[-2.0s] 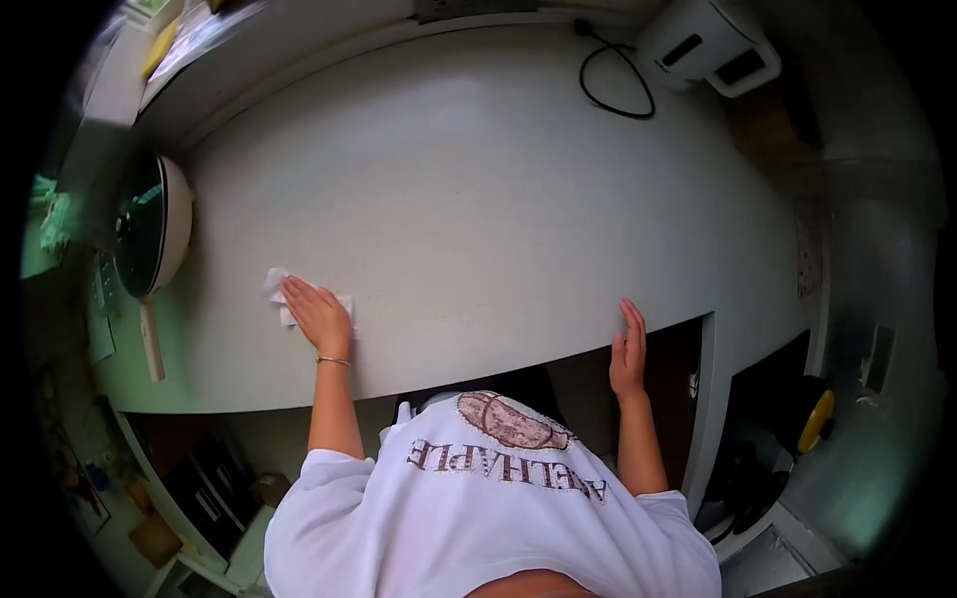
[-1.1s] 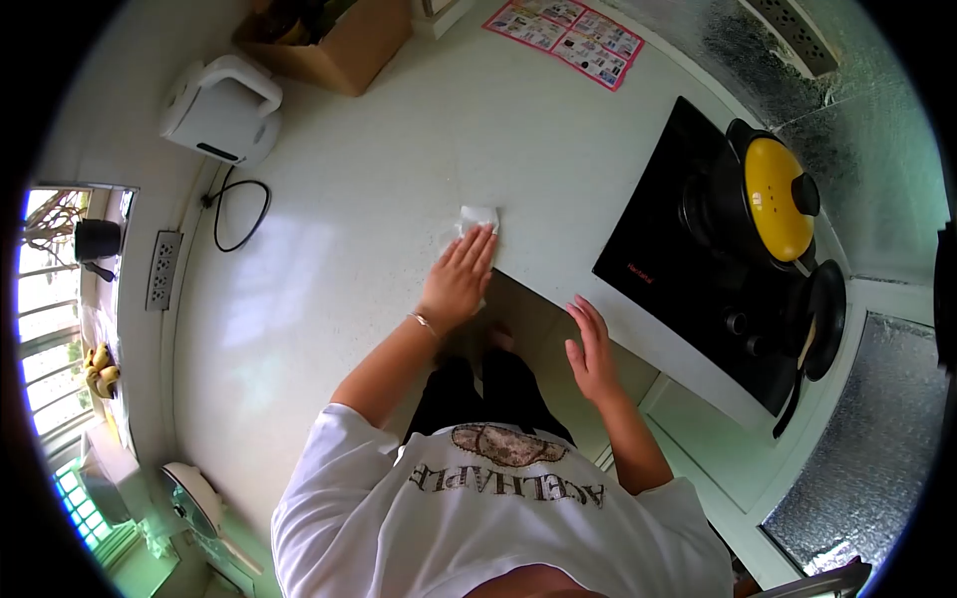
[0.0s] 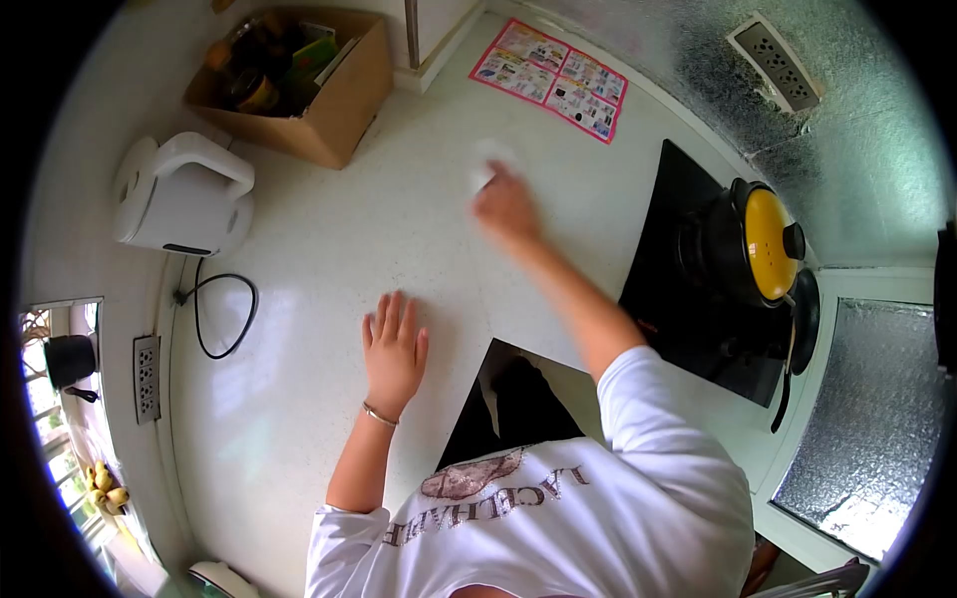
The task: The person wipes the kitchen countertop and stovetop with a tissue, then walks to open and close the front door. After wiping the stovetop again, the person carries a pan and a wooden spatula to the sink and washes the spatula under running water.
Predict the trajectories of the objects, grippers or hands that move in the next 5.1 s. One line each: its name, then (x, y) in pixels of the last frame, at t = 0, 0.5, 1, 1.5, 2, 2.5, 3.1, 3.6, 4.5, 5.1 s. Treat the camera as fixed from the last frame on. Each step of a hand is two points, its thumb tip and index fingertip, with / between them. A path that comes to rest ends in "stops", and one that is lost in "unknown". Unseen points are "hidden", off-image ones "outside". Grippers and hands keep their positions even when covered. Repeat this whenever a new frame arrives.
white tissue: (489, 164) (521, 119) (650, 111) (639, 171) (597, 323) (725, 402) (765, 415) (761, 418) (799, 392) (801, 350)
left hand: (424, 332)/(413, 304) (436, 338)/(434, 307) (434, 335)/(434, 301) (439, 332)/(440, 303) (468, 340)/(474, 309) (656, 410)/(677, 387) (667, 435)/(684, 413) (671, 433)/(687, 411) (733, 445)/(744, 427) (723, 445)/(734, 427)
right hand: (481, 203)/(491, 205) (503, 153)/(521, 121) (630, 115)/(644, 108) (609, 184)/(634, 174) (586, 370)/(595, 333) (714, 422)/(727, 404) (760, 421)/(770, 414) (753, 424)/(762, 421) (786, 407)/(795, 397) (796, 363)/(794, 352)

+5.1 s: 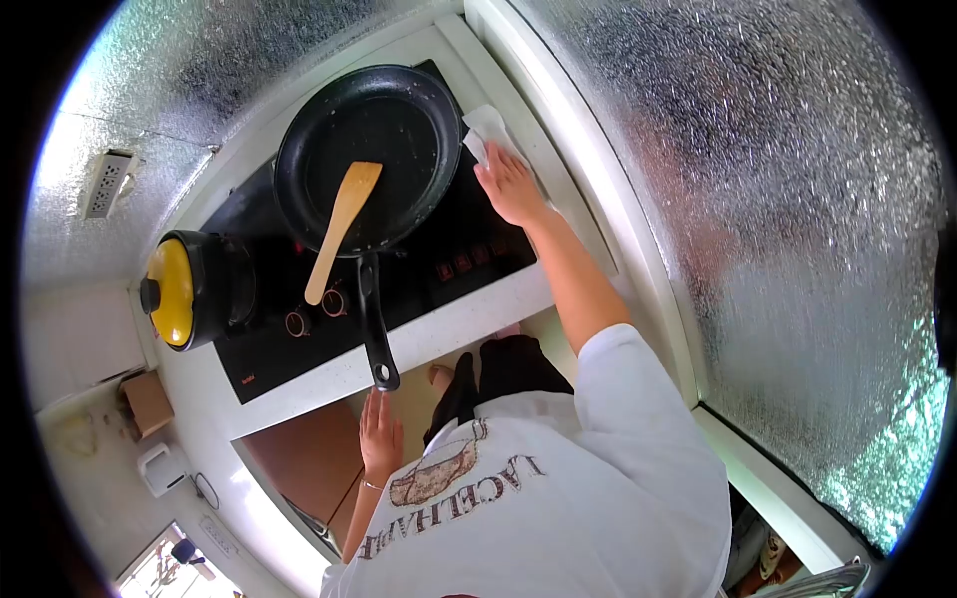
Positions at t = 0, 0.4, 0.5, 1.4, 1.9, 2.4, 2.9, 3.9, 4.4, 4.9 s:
white tissue: (486, 135) (456, 75) (446, 61) (485, 135) (530, 218) (550, 181) (487, 75) (434, 41) (500, 143) (538, 320)
right hand: (481, 170)/(496, 144) (451, 112)/(463, 91) (443, 97)/(451, 75) (493, 181)/(488, 153) (545, 260)/(533, 241) (558, 226)/(560, 193) (497, 111)/(490, 89) (451, 67)/(436, 62) (527, 187)/(505, 167) (563, 339)/(550, 288)

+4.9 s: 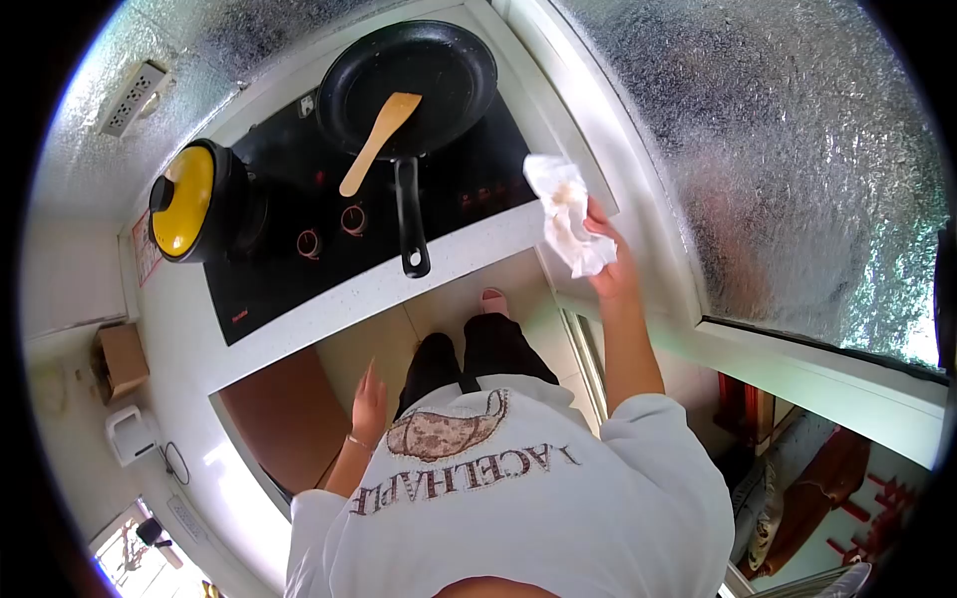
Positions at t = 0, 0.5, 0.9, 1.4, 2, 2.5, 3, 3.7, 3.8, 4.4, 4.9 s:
white tissue: (567, 212) (521, 283) (541, 259) (546, 203) (546, 194) (518, 111) (490, 48) (558, 96) (536, 80) (575, 223) (413, 219)
left hand: (386, 383)/(377, 361) (466, 259)/(490, 252) (550, 313)/(550, 262) (486, 329)/(490, 290) (487, 329)/(493, 293) (452, 330)/(449, 294) (430, 352)/(419, 324) (424, 354)/(419, 322) (422, 358)/(418, 327) (380, 374)/(373, 343) (339, 381)/(330, 357)
right hand: (591, 224)/(576, 189) (565, 267)/(525, 265) (555, 231)/(532, 221) (546, 203)/(554, 161) (551, 210)/(558, 183) (505, 123)/(521, 105) (479, 74)/(484, 55) (552, 123)/(544, 97) (531, 105)/(527, 87) (574, 229)/(575, 201) (415, 242)/(415, 204)

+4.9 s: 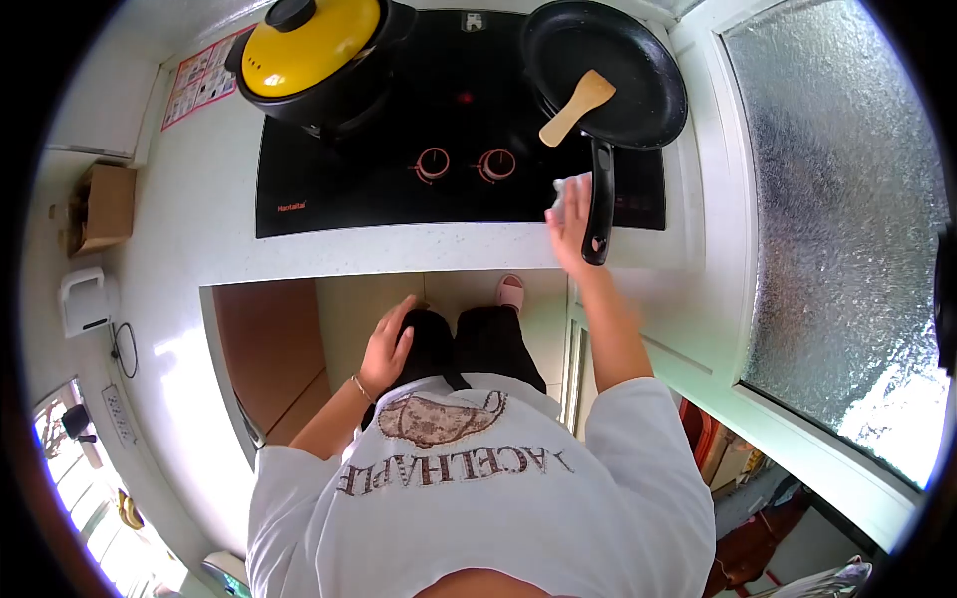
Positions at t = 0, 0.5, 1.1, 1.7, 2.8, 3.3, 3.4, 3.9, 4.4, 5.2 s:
white tissue: (564, 194) (640, 183) (647, 183) (653, 153) (524, 127) (463, 121) (484, 135) (495, 27) (485, 62) (440, 50)
black frying pan: (604, 75) (602, 74) (626, 51) (409, 84) (278, 167) (199, 238) (196, 244) (180, 247) (168, 225) (173, 197)
wooden spatula: (576, 108) (576, 108) (585, 86) (334, 186) (250, 292) (212, 352) (212, 355) (203, 368) (190, 350) (190, 338)
left hand: (413, 330)/(413, 299) (602, 189)/(607, 199) (658, 198)/(646, 199) (443, 356)/(435, 358) (356, 450)/(357, 443) (316, 470)/(323, 462) (315, 466)/(320, 461) (303, 462)/(309, 467) (279, 442)/(283, 445) (277, 439)/(286, 436)
right hand: (552, 216)/(576, 182) (616, 192)/(649, 172) (624, 196)/(653, 172) (633, 173)/(652, 151) (534, 143)/(518, 128) (476, 133)/(457, 128) (492, 142)/(475, 137) (476, 49)/(493, 25) (470, 96)/(481, 60) (454, 72)/(430, 53)

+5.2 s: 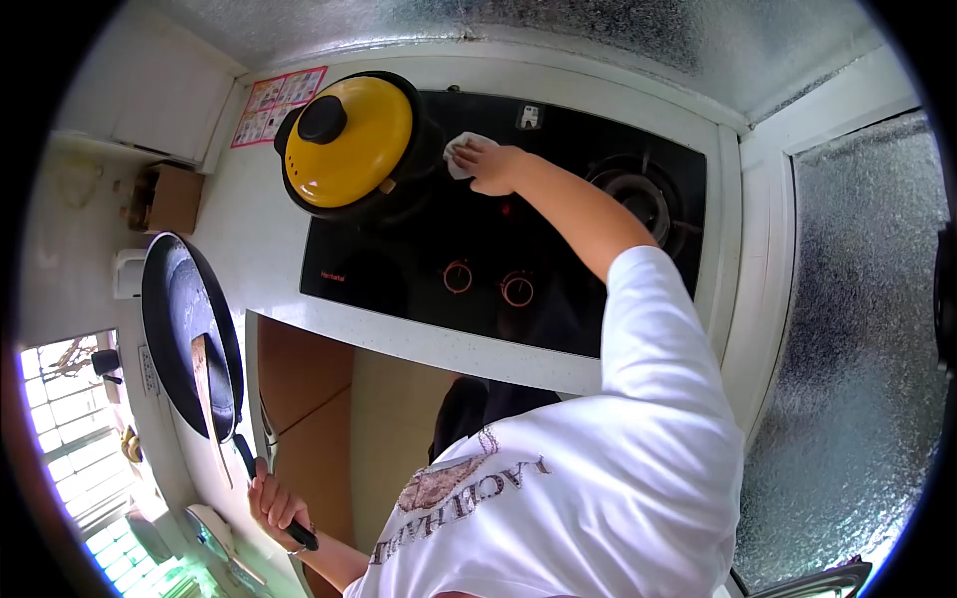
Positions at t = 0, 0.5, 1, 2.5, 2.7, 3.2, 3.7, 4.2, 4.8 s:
white tissue: (465, 152) (447, 114) (581, 134) (686, 196) (690, 215) (675, 261) (643, 317) (637, 319) (546, 287)
black frying pan: (191, 336) (192, 330) (199, 323) (231, 328) (233, 343) (231, 376) (222, 384) (228, 377) (228, 379)
wooden spatula: (208, 405) (205, 398) (211, 392) (226, 396) (227, 401) (225, 408) (219, 404) (222, 399) (227, 408)
left hand: (253, 481)/(259, 481) (250, 473)/(255, 473) (257, 469)/(264, 471) (272, 475)/(278, 475) (272, 476)/(277, 480) (270, 480)/(276, 482) (264, 481)/(271, 485) (263, 478)/(271, 478) (268, 481)/(278, 480)
right hand: (475, 180)/(456, 154) (458, 137)/(444, 115) (588, 135)/(579, 135) (694, 208)/(689, 199) (698, 228)/(693, 220) (679, 279)/(683, 270) (669, 336)/(664, 322) (647, 335)/(649, 328) (552, 313)/(552, 303)

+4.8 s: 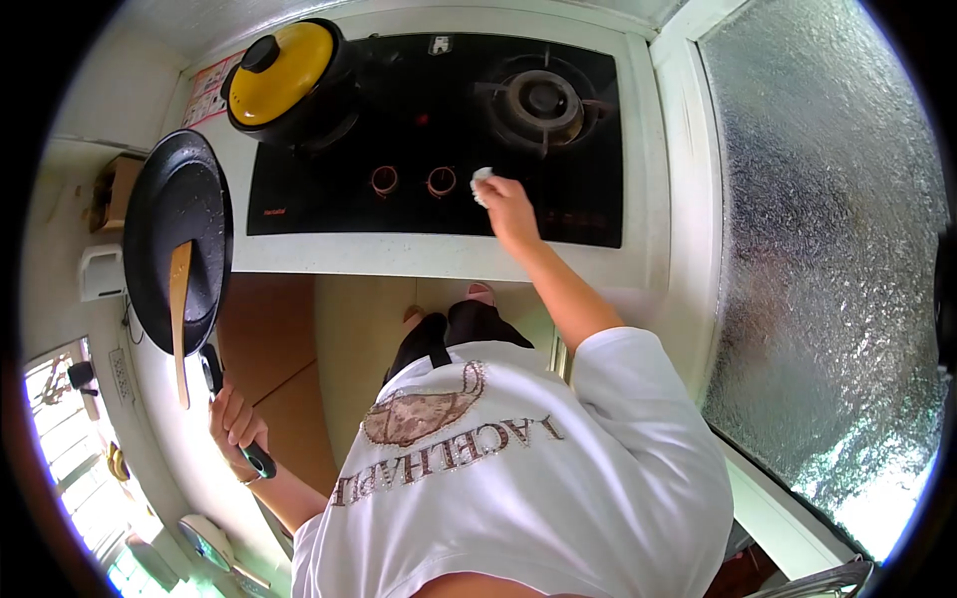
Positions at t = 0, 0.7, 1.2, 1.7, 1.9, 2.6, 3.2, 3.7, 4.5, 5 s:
white tissue: (481, 185) (451, 155) (581, 200) (572, 197) (570, 197) (572, 197) (579, 198) (579, 198) hidden hidden
black frying pan: (178, 242) (173, 267) (245, 202) (558, 75) (569, 82) (570, 89) (565, 99) (565, 99) hidden hidden
wooden spatula: (179, 317) (185, 333) (226, 285) (491, 105) (503, 105) (504, 109) (504, 109) (504, 109) hidden hidden
left hand: (219, 393)/(228, 389) (222, 407)/(231, 395) (268, 407)/(269, 403) (508, 201)/(498, 203) (527, 187)/(517, 187) (524, 181)/(506, 184) (464, 195)/(515, 231) (606, 441)/(598, 445) (717, 388)/(711, 395) (833, 391)/(830, 388)
right hand: (485, 190)/(485, 185) (464, 175)/(447, 163) (582, 220)/(574, 203) (586, 235)/(585, 211) (587, 237)/(588, 210) (604, 238)/(598, 221) (568, 446)/(573, 432) (614, 508)/(611, 511) (759, 488)/(756, 492) (792, 470)/(791, 471)

